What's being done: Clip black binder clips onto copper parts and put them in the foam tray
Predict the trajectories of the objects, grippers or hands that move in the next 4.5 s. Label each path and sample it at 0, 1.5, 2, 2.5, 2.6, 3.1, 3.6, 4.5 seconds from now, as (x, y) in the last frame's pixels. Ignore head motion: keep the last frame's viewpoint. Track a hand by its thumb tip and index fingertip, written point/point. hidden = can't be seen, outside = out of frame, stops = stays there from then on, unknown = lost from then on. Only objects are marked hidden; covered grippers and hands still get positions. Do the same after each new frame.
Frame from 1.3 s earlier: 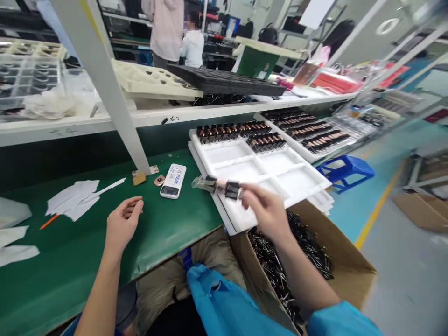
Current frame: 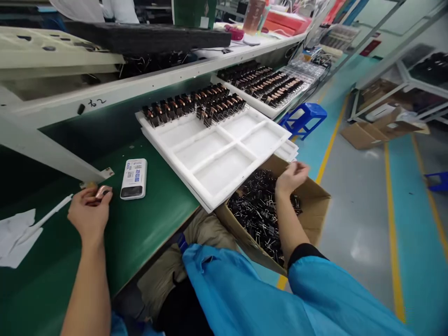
copper watch-case part: (102, 192) (120, 239) (118, 242) (120, 244) (117, 243) (99, 250) (99, 245) (106, 246)
black binder clip: hidden (141, 244) (127, 229) (128, 236) (126, 236) (115, 256) (109, 258) (113, 261)
left hand: (111, 192)/(94, 188) (124, 241)/(120, 234) (119, 246)/(118, 235) (124, 245)/(122, 234) (123, 245)/(121, 233) (103, 246)/(94, 240) (106, 243)/(99, 242) (108, 247)/(104, 240)
right hand: (284, 163)/(281, 157) (150, 244)/(141, 218) (127, 218)/(134, 216) (127, 223)/(135, 221) (123, 225)/(132, 221) (227, 256)/(225, 259) (238, 199)/(240, 199) (252, 213)/(269, 215)

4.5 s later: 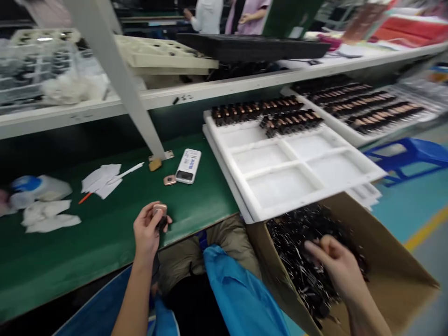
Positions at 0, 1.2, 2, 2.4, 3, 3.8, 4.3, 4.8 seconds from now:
copper watch-case part: (160, 209) (175, 223) (235, 179) (264, 127) stops
black binder clip: (162, 223) (163, 227) (229, 167) (260, 122) stops
black binder clip: (316, 254) (185, 218) (241, 192) (266, 134) stops
copper watch-case part: (169, 179) (169, 179) (169, 179) (163, 182) (163, 206) (173, 210) (174, 210) (165, 211)
black binder clip: hidden hidden hidden hidden hidden hidden (330, 235) (189, 226)
left hand: (162, 210)/(158, 204) (176, 223)/(178, 215) (158, 176)/(156, 170) (166, 182)/(163, 180) (169, 211)/(159, 204) (177, 214)/(169, 206) (178, 213)/(171, 205) (165, 213)/(162, 204)
right hand: (300, 243)/(323, 256) (186, 215)/(183, 215) (235, 188)/(236, 182) (264, 127)/(266, 131) (296, 117)/(301, 113) (276, 213)/(278, 211) (328, 224)/(324, 231) (195, 233)/(194, 224)

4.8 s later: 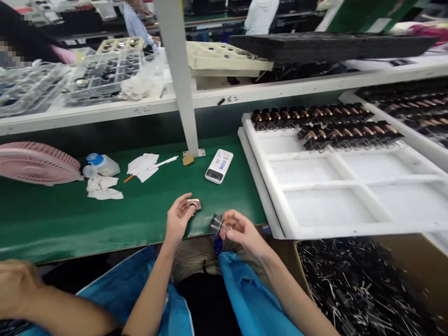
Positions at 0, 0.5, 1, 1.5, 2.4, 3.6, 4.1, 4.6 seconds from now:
copper watch-case part: (194, 203) (196, 207) (189, 206) (187, 200) (191, 205) (201, 213) (197, 210) (196, 210)
black binder clip: (217, 223) (208, 207) (200, 211) (188, 213) (192, 215) (188, 216) (185, 214) (183, 213)
black binder clip: hidden hidden hidden hidden outside (213, 216) (212, 212) (214, 204)
left hand: (194, 205)/(191, 196) (196, 209)/(194, 201) (193, 207)/(189, 198) (191, 201)/(187, 196) (195, 204)/(192, 195) (202, 214)/(204, 207) (197, 211)/(198, 205) (196, 210)/(198, 204)
right hand: (223, 231)/(221, 222) (216, 207)/(209, 204) (215, 235)/(208, 219) (309, 233)/(311, 234) outside (213, 210)/(219, 214) (217, 202)/(218, 213) (222, 207)/(219, 203)

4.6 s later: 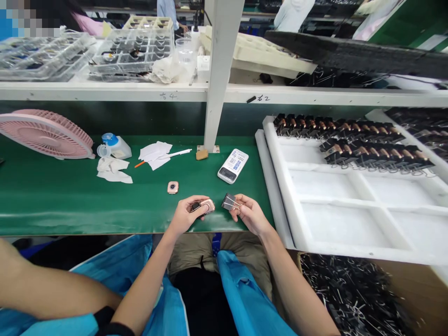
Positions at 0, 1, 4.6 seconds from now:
copper watch-case part: (207, 205) (210, 212) (326, 148)
black binder clip: (194, 206) (199, 212) (322, 143)
black binder clip: (229, 203) (221, 211) (328, 156)
copper watch-case part: (172, 187) (172, 187) (210, 200)
right hand: (239, 207)/(232, 202) (228, 206)/(221, 204) unknown

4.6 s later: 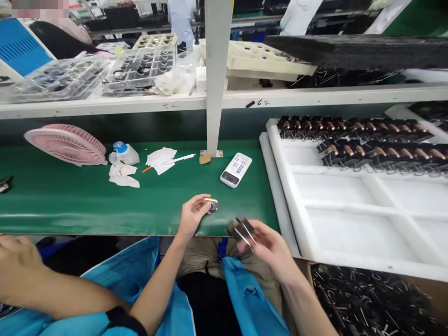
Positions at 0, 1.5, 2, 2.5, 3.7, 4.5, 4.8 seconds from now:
copper watch-case part: (211, 203) hidden (198, 202) (205, 208) (213, 219) (334, 147) (326, 147)
black binder clip: hidden hidden (203, 214) (197, 213) (202, 218) (325, 142) (318, 141)
black binder clip: hidden hidden hidden (245, 256) (223, 221) (335, 154) (326, 152)
copper watch-case part: hidden hidden hidden (214, 176) (214, 176) (211, 172) (206, 171)

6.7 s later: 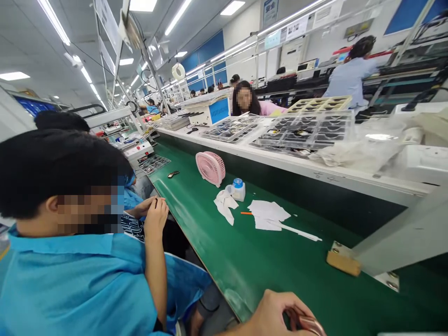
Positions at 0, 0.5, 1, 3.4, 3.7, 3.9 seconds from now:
copper watch-case part: (310, 324) (310, 317) (303, 311) outside outside outside
black binder clip: hidden hidden hidden outside (306, 332) (296, 313)
left hand: outside/(320, 331) (329, 331)/(312, 313) (313, 317)/(298, 296) outside outside outside/(329, 332)

